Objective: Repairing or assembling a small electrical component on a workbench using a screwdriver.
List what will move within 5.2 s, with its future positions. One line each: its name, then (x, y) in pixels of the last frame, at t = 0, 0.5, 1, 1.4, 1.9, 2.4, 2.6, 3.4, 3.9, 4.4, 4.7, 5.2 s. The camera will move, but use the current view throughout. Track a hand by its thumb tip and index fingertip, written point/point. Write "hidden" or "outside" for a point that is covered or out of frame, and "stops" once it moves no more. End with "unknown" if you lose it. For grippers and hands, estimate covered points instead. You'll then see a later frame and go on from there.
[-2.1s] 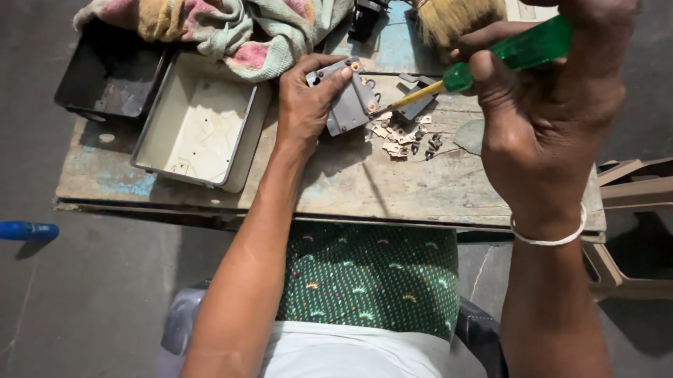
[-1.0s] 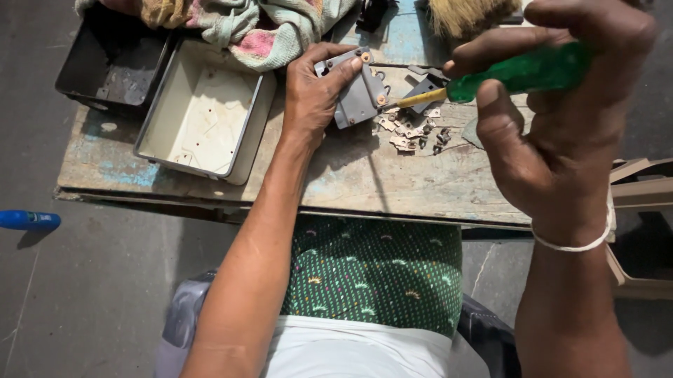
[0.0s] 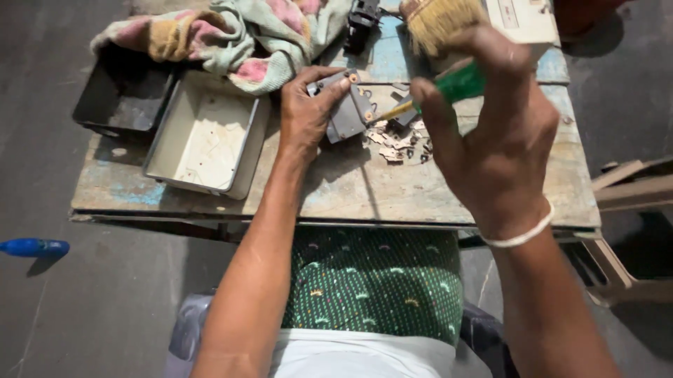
green-handled screwdriver: (435, 92) (419, 102) (435, 87) (438, 97) (428, 99) (445, 94) (440, 98) (458, 98) (453, 102) (447, 114) (437, 103) (420, 105)
right hand: (415, 80)/(461, 47) (424, 105)/(433, 62) (412, 74)/(449, 31) (416, 77)/(456, 50) (420, 93)/(443, 59) (432, 93)/(485, 53) (442, 100)/(476, 55) (468, 113)/(518, 73) (463, 119)/(511, 79) (440, 112)/(495, 80) (452, 115)/(497, 71) (426, 120)/(453, 78)

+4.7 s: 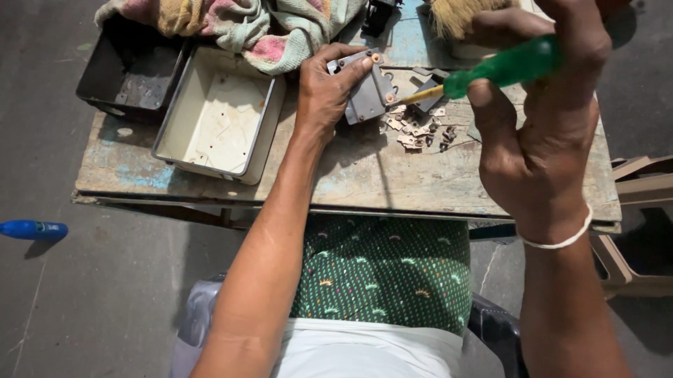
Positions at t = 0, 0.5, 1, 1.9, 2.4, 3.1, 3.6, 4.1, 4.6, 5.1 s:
green-handled screwdriver: (471, 80) (453, 81) (475, 75) (471, 92) (488, 107) (483, 107) (467, 105) (508, 85) (513, 86) (479, 86)
grey electrical component with copper terminals: (363, 87) (362, 87) (365, 88) (370, 93) stops
left hand: (368, 63)/(367, 53) (369, 62)/(367, 54) (372, 64)/(369, 54) (377, 66)/(378, 59) stops
right hand: (484, 94)/(549, 42) (458, 98)/(495, 51) (495, 73)/(508, 53) (606, 51)/(520, 73) (638, 64)/(537, 90) (625, 69)/(523, 91) (572, 62)/(490, 105) (648, 58)/(552, 73) (668, 99)/(569, 72) (618, 47)/(516, 95)

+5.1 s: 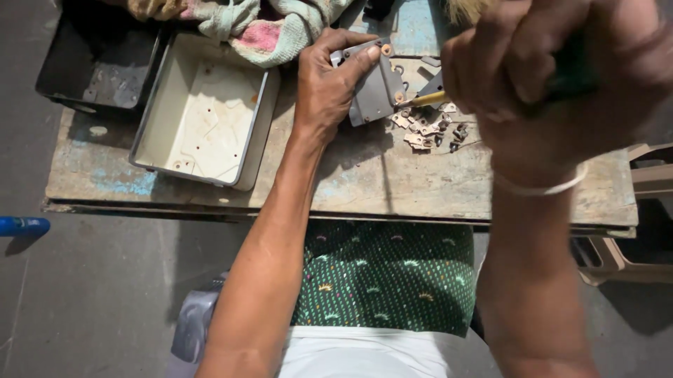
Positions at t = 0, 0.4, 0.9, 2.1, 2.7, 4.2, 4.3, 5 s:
green-handled screwdriver: (500, 84) (484, 89) (467, 98) (544, 77) (485, 63) (408, 70) (397, 68) (444, 34)
grey electrical component with copper terminals: (369, 83) (369, 86) (369, 86) (372, 87) (384, 87) (390, 91) stops
left hand: (377, 54)/(376, 45) (375, 53)/(378, 44) (377, 55)/(377, 48) (383, 73)/(381, 44) (380, 64)/(386, 50) (391, 67)/(391, 52) stops
right hand: outside/(538, 95) (563, 31)/(488, 79) (589, 73)/(491, 98) outside/(618, 70) outside/(564, 54) (496, 48)/(475, 95) (480, 17)/(461, 84) outside

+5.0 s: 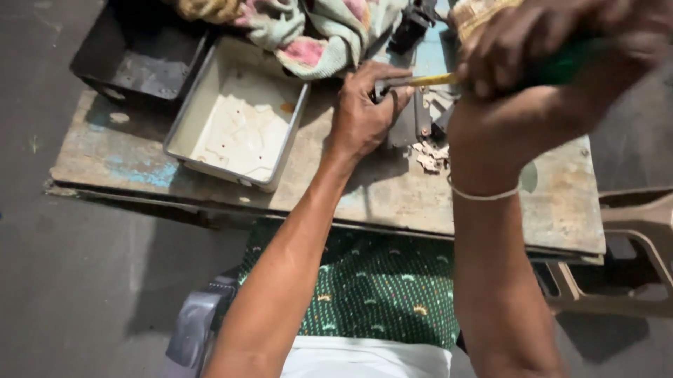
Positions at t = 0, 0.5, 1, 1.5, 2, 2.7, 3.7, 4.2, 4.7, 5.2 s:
green-handled screwdriver: (500, 71) (548, 167) (522, 181) (519, 186) (513, 187) (511, 183) (514, 153) (500, 164) (495, 162) (510, 150)
left hand: (411, 91)/(409, 75) (408, 80)/(408, 70) (407, 78)/(410, 70) (408, 80)/(409, 71) (408, 79)/(410, 70) (411, 81)/(412, 74) (406, 81)/(408, 72) (406, 79)/(411, 73) (410, 77)/(414, 71) (409, 74)/(413, 68)
right hand: (668, 53)/(576, 43) outside/(622, 174) outside/(586, 184) (659, 245)/(574, 191) (650, 217)/(563, 206) (659, 236)/(540, 207) (568, 170)/(593, 147) (505, 162)/(590, 147) (486, 165)/(550, 140) (515, 149)/(594, 108)

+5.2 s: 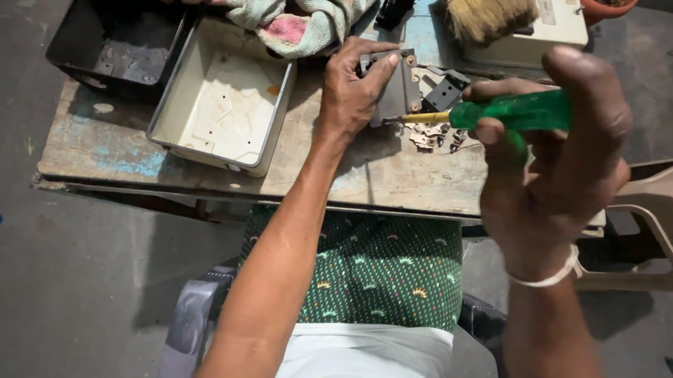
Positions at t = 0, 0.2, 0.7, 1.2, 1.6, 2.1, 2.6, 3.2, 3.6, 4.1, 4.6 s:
green-handled screwdriver: (478, 114) (476, 119) (480, 109) (480, 103) (487, 97) (492, 112) (542, 20) (529, 29) (527, 30) (529, 38) (523, 25)
left hand: (392, 59)/(395, 53) (390, 60)/(393, 56) (396, 56)/(397, 48) (392, 54)/(397, 52) (393, 56)/(396, 52) (394, 57)/(398, 51) (393, 68)/(397, 50) stops
right hand: (485, 114)/(553, 62) (473, 117)/(551, 78) (467, 101)/(548, 71) (475, 105)/(556, 56) (470, 110)/(555, 77) (485, 111)/(613, 79) (544, 12)/outside (530, 19)/outside (531, 20)/outside (541, 31)/(625, 7) (524, 40)/outside

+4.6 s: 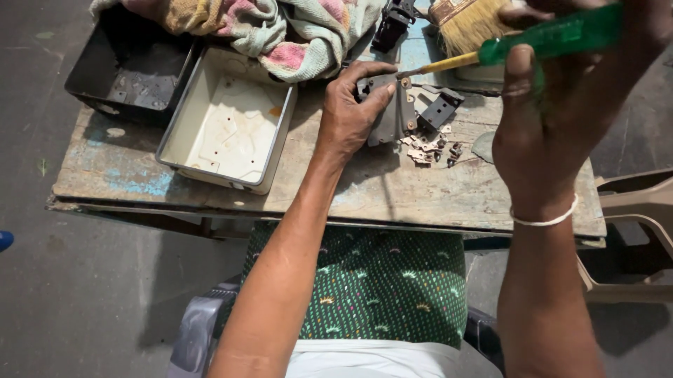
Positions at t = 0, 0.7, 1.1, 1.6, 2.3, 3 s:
green-handled screwdriver: (507, 48) (507, 49) (504, 46) (494, 43) (497, 39) (575, 32)
right hand: (511, 61)/(601, 25) (503, 60)/(601, 7) (499, 61)/(594, 6) (493, 52)/(566, 6) (499, 37)/outside (552, 32)/outside

